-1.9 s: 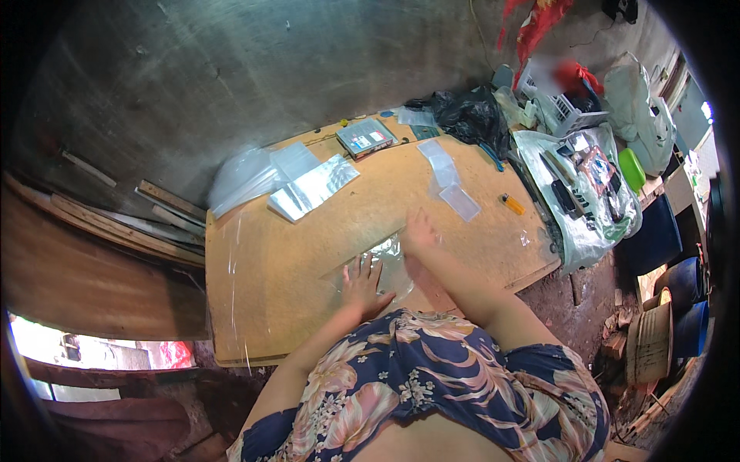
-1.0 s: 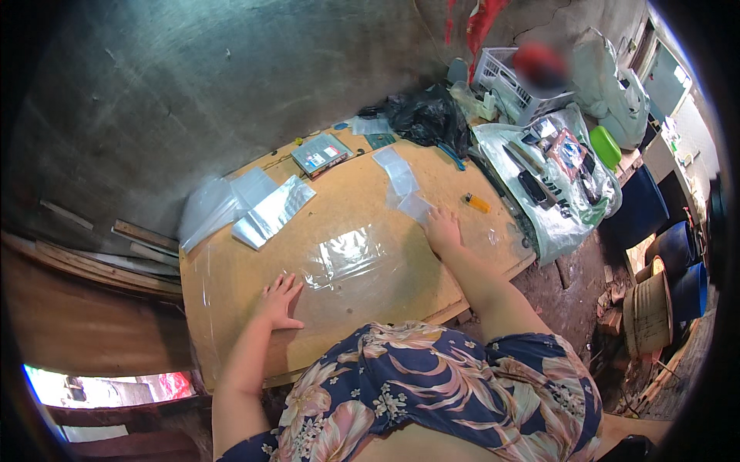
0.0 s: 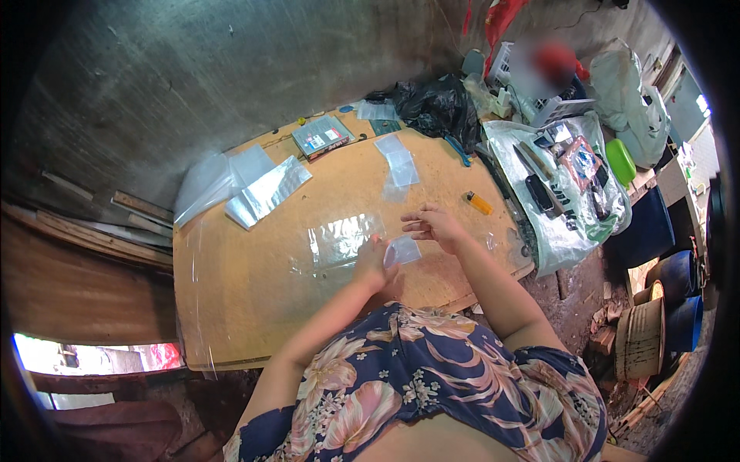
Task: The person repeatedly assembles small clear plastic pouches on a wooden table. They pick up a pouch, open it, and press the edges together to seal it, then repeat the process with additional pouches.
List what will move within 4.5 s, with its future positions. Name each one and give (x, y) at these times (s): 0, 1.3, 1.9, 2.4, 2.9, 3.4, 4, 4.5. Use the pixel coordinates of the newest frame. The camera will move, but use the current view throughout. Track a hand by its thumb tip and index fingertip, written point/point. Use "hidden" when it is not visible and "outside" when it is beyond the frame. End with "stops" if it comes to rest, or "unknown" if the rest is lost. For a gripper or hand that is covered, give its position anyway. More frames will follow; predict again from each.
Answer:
small clear plastic pouch: (401, 251) (330, 208) stops
small black hand tool: hidden hidden hidden (526, 249) (465, 250) (390, 250) (389, 250) (460, 246)
left hand: (391, 261)/(387, 238) (385, 265)/(378, 245) (384, 266)/(379, 245) (382, 265)/(377, 245) (384, 265)/(378, 245) (385, 265)/(379, 244) (385, 265)/(380, 244) (373, 251)/(363, 230)
right hand: (415, 212)/(414, 216) (403, 269)/(402, 254) (407, 272)/(407, 254) (518, 251)/(528, 247) (528, 241)/(529, 243) (396, 249)/(397, 247) (392, 252)/(396, 250) (461, 246)/(462, 248)

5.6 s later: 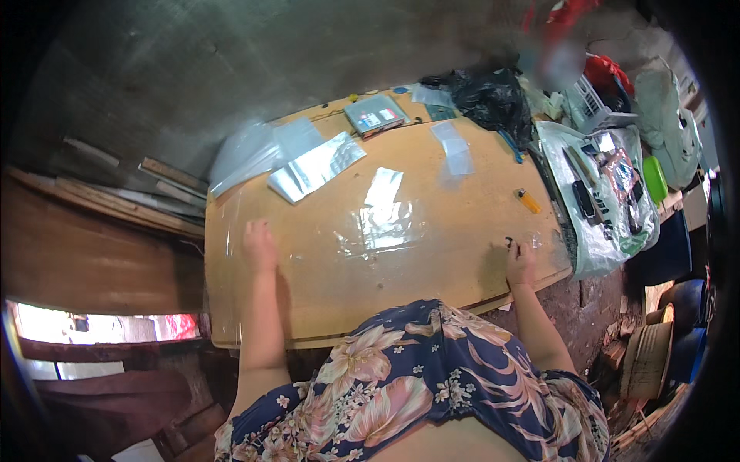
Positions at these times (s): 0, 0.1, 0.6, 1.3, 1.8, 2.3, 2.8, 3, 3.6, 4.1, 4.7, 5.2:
large clear plastic sleeve: (382, 231) (382, 231) (382, 231) (382, 231) (382, 231) (382, 231) (382, 231) (382, 231) (382, 231) (382, 231) (382, 231) (328, 283)
small black hand tool: (509, 241) (511, 240) (523, 236) (519, 241) (357, 235) (308, 253) (309, 255) (308, 248) (533, 249) hidden hidden hidden
left hand: (271, 226)/(272, 221) (247, 248)/(246, 244) (255, 261)/(257, 258) (287, 260)/(286, 244) (300, 265)/(299, 249) (300, 265)/(300, 247) (300, 266)/(299, 248) (299, 266)/(299, 248) (298, 276)/(297, 256) (354, 301)/(357, 284) (358, 272)/(357, 268) (276, 316)/(276, 308)
right hand: (513, 243)/(514, 248) (515, 241)/(516, 244) (525, 237)/(526, 237) (521, 244)/(516, 246) (363, 237)/(365, 236) (314, 252)/(317, 251) (313, 255)/(318, 253) (314, 250)/(317, 249) (537, 250)/(535, 248) (572, 251)/(573, 249) (466, 256)/(474, 237) (345, 272)/(342, 269)

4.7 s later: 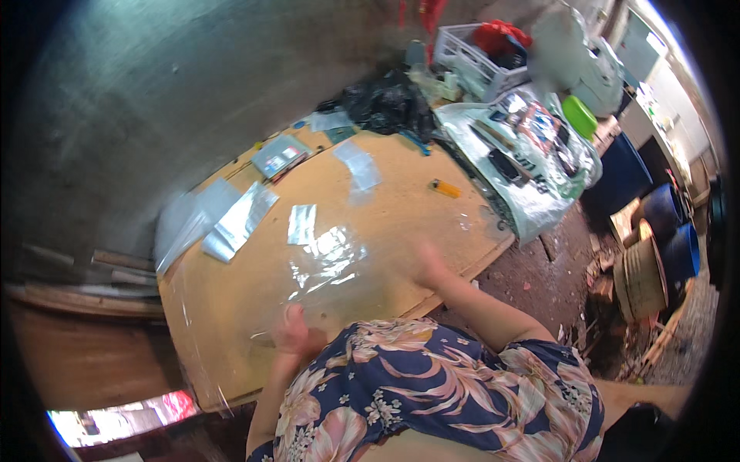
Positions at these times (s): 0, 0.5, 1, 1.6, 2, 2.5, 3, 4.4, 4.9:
large clear plastic sleeve: (326, 266) (292, 328) (189, 324) (210, 305) (192, 316) stops
folded bundle of shiny plastic sleeves: (240, 221) (240, 221) (240, 221) (246, 217) (195, 247) (239, 294) (275, 261) (235, 231) (235, 231)
large clear plastic sleeve: hidden hidden hidden hidden hidden hidden hidden (332, 262) (324, 291)
left hand: (302, 312)/(299, 309) (241, 372)/(239, 364) (162, 388)/(149, 373) (228, 350)/(221, 342) (231, 343)/(217, 335) (228, 312)/(220, 305) (272, 290)/(277, 279) (322, 271)/(325, 265) (280, 261)/(271, 258)
right hand: (398, 265)/(400, 246) (285, 316)/(282, 314) (160, 288)/(158, 285) (245, 251)/(231, 245) (199, 226)/(192, 221) (240, 292)/(243, 296) (286, 244)/(290, 263) (372, 194)/(369, 201) (372, 266)/(385, 267)

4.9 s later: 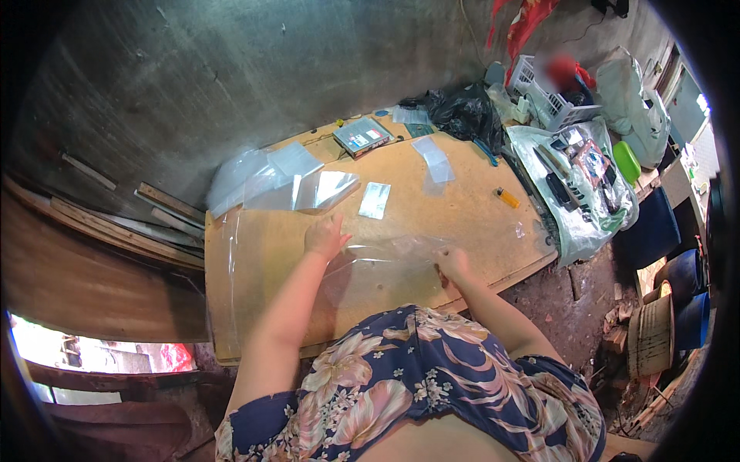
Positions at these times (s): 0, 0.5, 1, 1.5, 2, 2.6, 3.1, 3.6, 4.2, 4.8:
small clear plastic pouch: (375, 200) (375, 200) (375, 200) (373, 203) (378, 208) (405, 251) (351, 268) stops
large clear plastic sleeve: (387, 263) (383, 252) (374, 243) (374, 243) (374, 243) (374, 243) (391, 243) (391, 242) (383, 241) (383, 241)
left hand: (346, 229)/(338, 224) (381, 282)/(366, 255) (367, 296)/(353, 262) (359, 303)/(346, 267) (352, 265)/(338, 240) (392, 244)/(389, 254) (343, 265)/(329, 255) (418, 252)/(415, 243) (419, 250)/(420, 236) (422, 255)/(419, 241)
right hand: (430, 254)/(440, 257) (419, 259)/(414, 249) (402, 232)/(400, 219) (380, 204)/(385, 190) (382, 209)/(385, 204) (421, 237)/(423, 243) (449, 240)/(450, 241) (449, 241)/(448, 246) (480, 217)/(484, 214) (448, 262)/(446, 250)

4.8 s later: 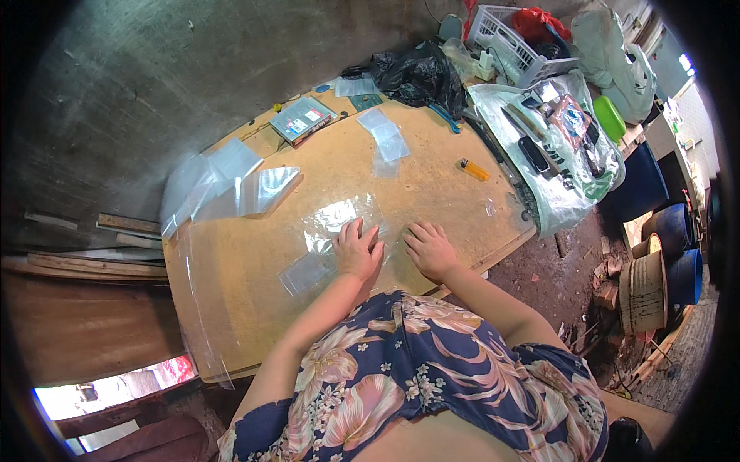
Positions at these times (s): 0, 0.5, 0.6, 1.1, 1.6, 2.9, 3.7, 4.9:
small black hand tool: hidden hidden hidden (525, 216) (499, 193) (473, 213) (477, 210) (339, 232)
left hand: (381, 245)/(376, 229) (379, 245)/(375, 227) (380, 245)/(376, 228) (378, 246)/(375, 227) (380, 247)/(376, 227) (405, 225)/(406, 204) (250, 231)/(246, 227) (258, 285)/(243, 271)
right hand: (410, 250)/(407, 236) (410, 251)/(408, 238) (410, 252)/(408, 239) (519, 216)/(529, 213) (504, 198)/(500, 196) (478, 214)/(480, 216) (481, 211)/(481, 213) (344, 231)/(345, 233)

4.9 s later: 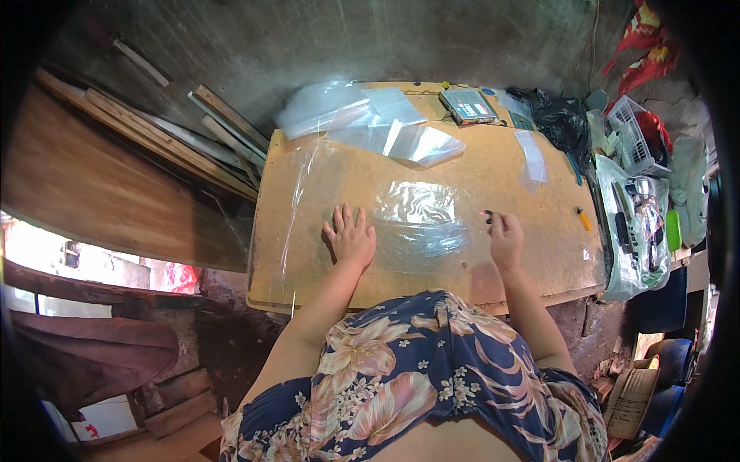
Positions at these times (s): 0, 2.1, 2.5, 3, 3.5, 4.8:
small black hand tool: (488, 215) (383, 222) (508, 202) (606, 279) hidden hidden
large clear plastic sleeve: (416, 214) (416, 214) (416, 214) (416, 214) (416, 214) (362, 248)
left hand: (371, 229)/(359, 209) (376, 237)/(369, 214) (378, 242)/(375, 224) (393, 276)/(401, 250) (419, 274)/(420, 265) (329, 253)/(322, 238)
right hand: (494, 216)/(491, 218) (389, 220)/(392, 220) (511, 200)/(507, 201) (605, 283)/(608, 281) (594, 271)/(594, 269) (411, 209)/(403, 208)

